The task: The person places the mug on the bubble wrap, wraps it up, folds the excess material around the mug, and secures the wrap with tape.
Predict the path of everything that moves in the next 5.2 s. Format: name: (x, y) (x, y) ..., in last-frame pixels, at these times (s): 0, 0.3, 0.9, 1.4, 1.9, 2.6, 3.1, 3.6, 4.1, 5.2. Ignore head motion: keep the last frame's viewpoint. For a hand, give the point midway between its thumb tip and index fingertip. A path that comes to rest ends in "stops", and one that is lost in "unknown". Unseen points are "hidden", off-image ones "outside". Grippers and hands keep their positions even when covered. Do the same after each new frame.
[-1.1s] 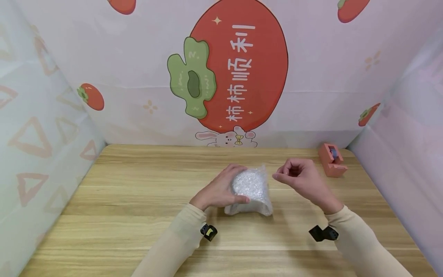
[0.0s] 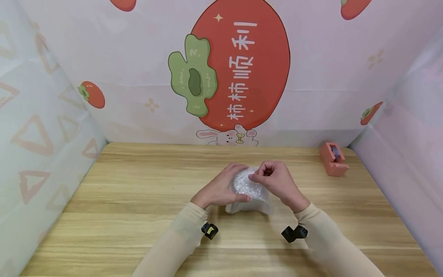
right hand: (251, 179) (250, 178) (248, 178) (246, 179) (251, 179) (253, 180) (256, 180) (257, 180) (257, 181) (259, 183)

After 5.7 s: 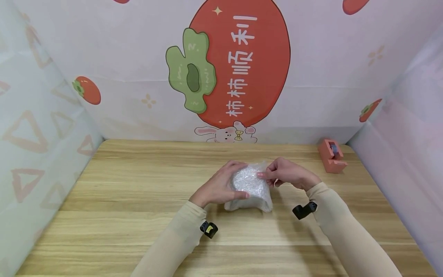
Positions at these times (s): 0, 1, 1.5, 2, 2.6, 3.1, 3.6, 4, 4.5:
bubble-wrapped mug: (249, 187) (250, 187) (250, 187) (250, 186) (249, 184) (250, 184) (251, 183) (250, 182) (247, 176)
left hand: (245, 180) (245, 180) (245, 180) (245, 179) (240, 178) (238, 178) (243, 190) (242, 193) (240, 183)

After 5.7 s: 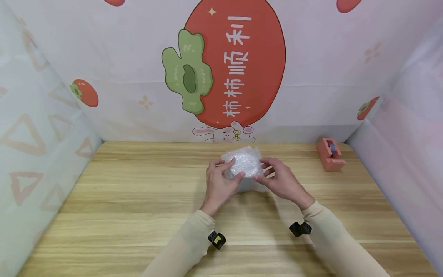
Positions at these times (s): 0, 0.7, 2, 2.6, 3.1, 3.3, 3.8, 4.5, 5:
right hand: (255, 170) (321, 155) (332, 164) (331, 160) (333, 157) (332, 156) (333, 158) stops

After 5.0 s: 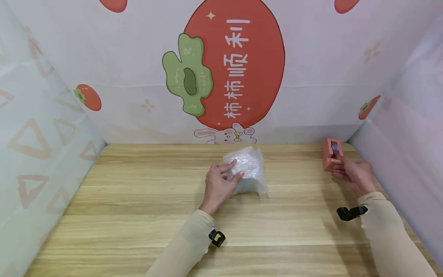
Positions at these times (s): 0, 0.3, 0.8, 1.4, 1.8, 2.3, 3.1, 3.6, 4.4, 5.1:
right hand: (338, 160) (341, 162) (336, 163) (339, 165) (336, 173) (338, 168) (340, 168) (337, 164) (336, 166) (334, 174)

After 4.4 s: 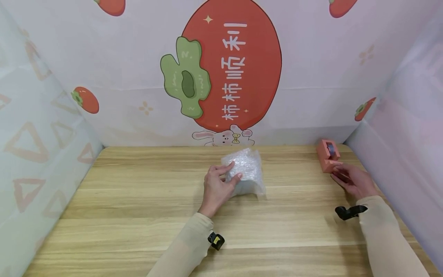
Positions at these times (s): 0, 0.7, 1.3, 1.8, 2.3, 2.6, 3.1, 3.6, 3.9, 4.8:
right hand: (333, 167) (331, 175) (314, 176) (301, 174) (283, 175) (273, 173) (256, 170) (249, 171) (246, 171) (244, 172)

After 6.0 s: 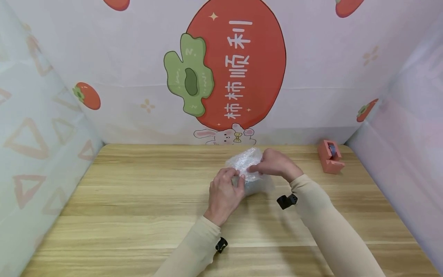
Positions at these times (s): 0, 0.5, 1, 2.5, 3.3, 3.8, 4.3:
left hand: (239, 177) (239, 177) (239, 177) (237, 166) (242, 166) (241, 166) (248, 170)
right hand: (253, 172) (255, 171) (258, 176) (261, 187) (265, 173) (258, 170) (258, 173)

